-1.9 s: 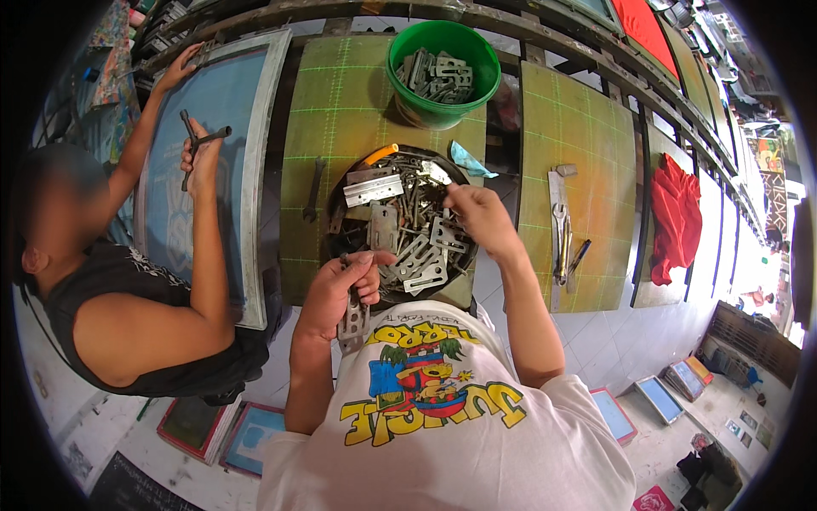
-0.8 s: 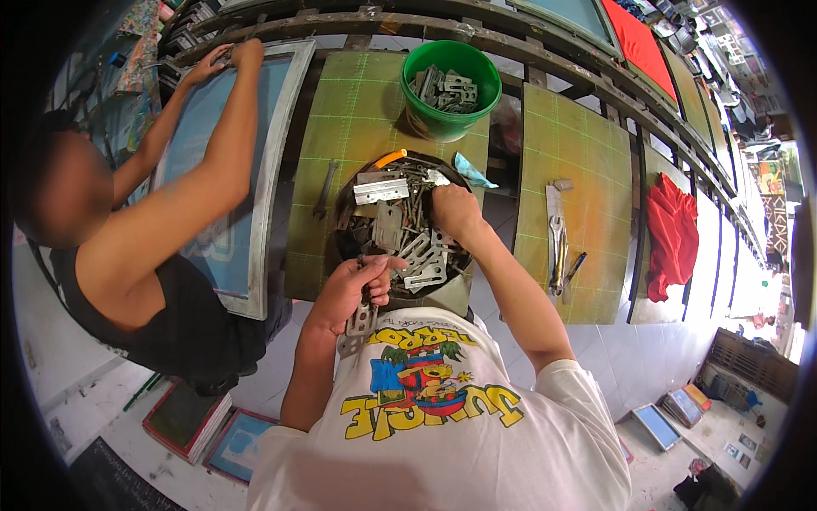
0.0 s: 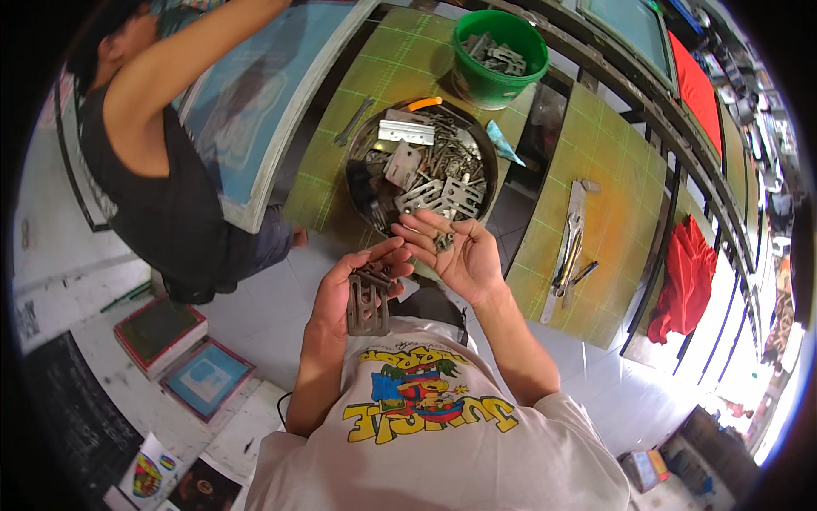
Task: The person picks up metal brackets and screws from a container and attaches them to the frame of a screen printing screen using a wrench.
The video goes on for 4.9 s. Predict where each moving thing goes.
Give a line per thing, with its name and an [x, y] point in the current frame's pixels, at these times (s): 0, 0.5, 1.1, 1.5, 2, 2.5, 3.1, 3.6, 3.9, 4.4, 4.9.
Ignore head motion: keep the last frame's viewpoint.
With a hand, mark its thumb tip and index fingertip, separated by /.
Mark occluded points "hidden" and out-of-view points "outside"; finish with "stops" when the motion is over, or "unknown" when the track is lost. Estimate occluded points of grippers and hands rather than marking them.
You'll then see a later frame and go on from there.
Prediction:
slotted metal bracket: [368, 307] [274, 432] [215, 439] [145, 391] [98, 308] [100, 189] [162, 33] hidden hidden hidden hidden
handful of screws and nuts: [443, 240] [288, 368] [210, 391] [149, 341] [116, 268] [137, 163] [209, 31] outside outside hidden hidden
left hand: [359, 253]/[393, 239] [256, 402]/[268, 374] [205, 423]/[207, 400] [147, 379]/[148, 357] [103, 294]/[109, 281] [115, 170]/[113, 177] [180, 23]/[176, 27] outside outside outside outside
right hand: [454, 222]/[416, 213] [279, 356]/[256, 361] [201, 384]/[197, 394] [141, 332]/[139, 340] [111, 256]/[108, 263] [137, 156]/[134, 164] [217, 21]/[208, 22] outside outside outside outside

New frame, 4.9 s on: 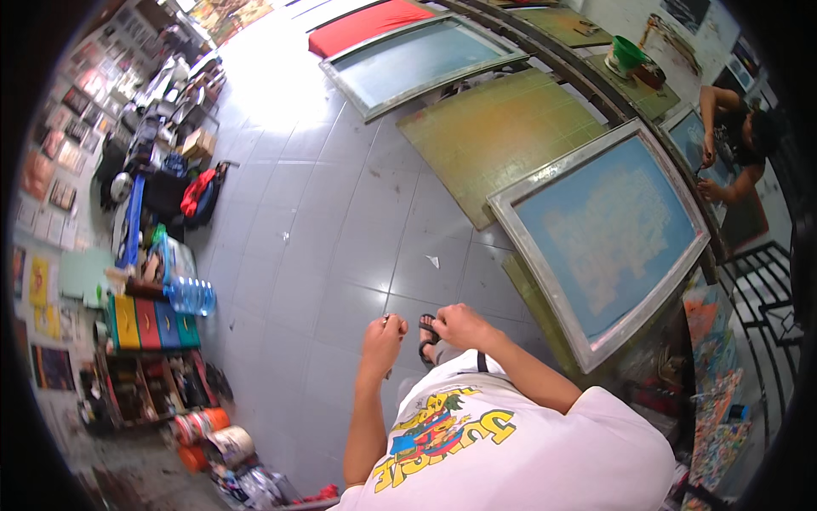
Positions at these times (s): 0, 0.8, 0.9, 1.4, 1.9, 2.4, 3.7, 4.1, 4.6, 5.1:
handful of screws and nuts: hidden [493, 153] [492, 144] [488, 130] stops
left hand: [393, 318]/[399, 334] [484, 151]/[475, 155] [484, 145]/[476, 148] [483, 130]/[492, 128] [480, 103]/[485, 108] [432, 93]/[437, 105] [379, 37]/[381, 38] [395, 44]/[395, 42] stops
right hand: [433, 324]/[441, 328] [497, 161]/[499, 157] [496, 157]/[499, 152] [504, 154]/[512, 146] [502, 161]/[508, 159] [440, 106]/[445, 104] [493, 89]/[501, 95] [466, 38]/[470, 39] [460, 22]/[462, 23] [467, 22]/[470, 24]

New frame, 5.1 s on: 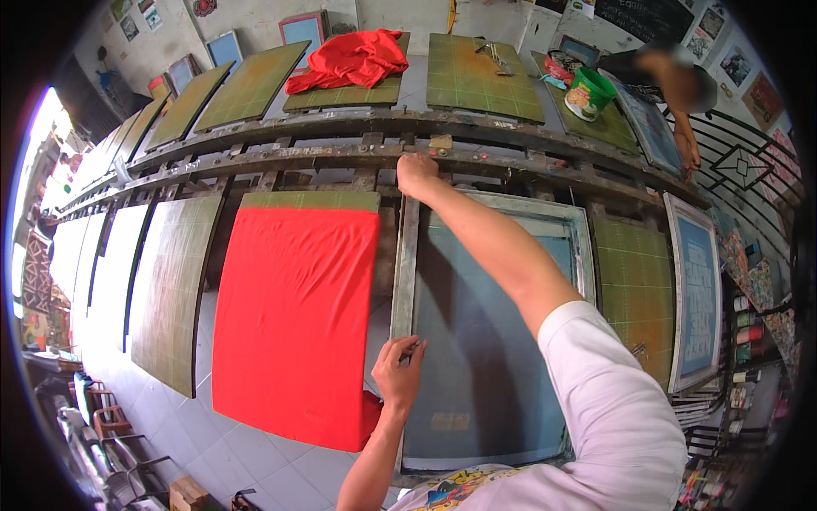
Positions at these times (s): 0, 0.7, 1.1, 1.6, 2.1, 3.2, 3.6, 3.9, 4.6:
left hand: [423, 345]/[415, 339] [421, 346]/[412, 340] [420, 347]/[412, 343] [416, 343]/[408, 329] [437, 318]/[432, 297] [424, 288]/[413, 282] stops
right hand: [409, 177]/[410, 173] [494, 190]/[499, 181] [495, 187]/[502, 188] [492, 201]/[501, 201] [444, 320]/[443, 312] [403, 187]/[407, 184] [411, 174]/[409, 173] [476, 189]/[477, 182] [563, 246]/[569, 248]

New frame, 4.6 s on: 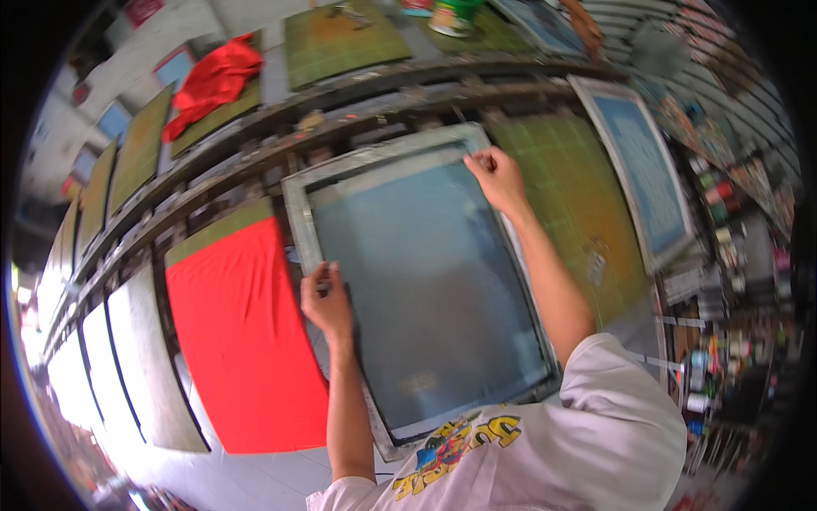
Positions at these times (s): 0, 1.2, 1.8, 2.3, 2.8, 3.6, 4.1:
slotted metal bracket: [596, 267] [478, 197] [380, 141] [380, 130] [376, 140] [373, 131] [376, 133]
left hand: [334, 267]/[325, 267] [340, 233]/[332, 227] [368, 143]/[368, 152] [359, 132]/[355, 135] [360, 155]/[356, 148] [374, 156]/[361, 145] [374, 157]/[363, 144]
right hand: [464, 165]/[473, 165] [489, 193]/[484, 190] [381, 156]/[383, 150] [388, 147]/[386, 148] [385, 149]/[387, 148] [381, 150]/[384, 136] [390, 153]/[384, 135]

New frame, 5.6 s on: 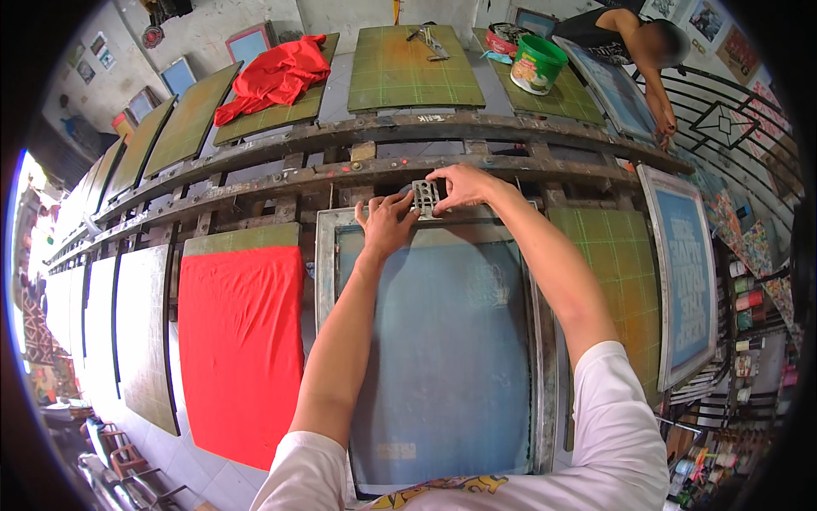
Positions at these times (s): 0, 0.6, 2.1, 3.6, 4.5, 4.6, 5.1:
right hand: [437, 213]/[429, 179] [435, 215]/[432, 178] [631, 391]/[633, 387] [435, 205]/[434, 196] stops

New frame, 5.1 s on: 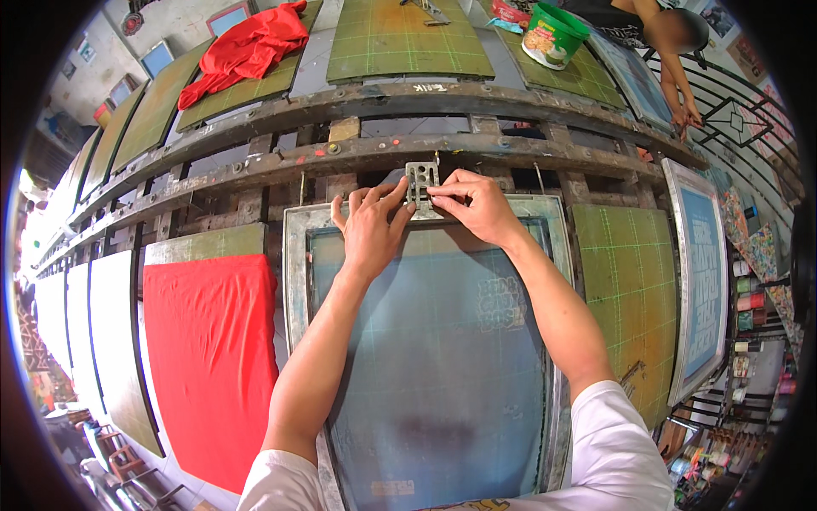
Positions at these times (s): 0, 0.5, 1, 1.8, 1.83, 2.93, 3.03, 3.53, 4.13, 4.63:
right hand: [435, 202]/[429, 191] [430, 202]/[441, 196] [431, 211]/[442, 189] [431, 205]/[436, 195] [431, 205]/[437, 195] [427, 205]/[439, 195] [426, 203]/[438, 195] [427, 206]/[439, 196] [429, 204]/[445, 198] [429, 204]/[445, 199]

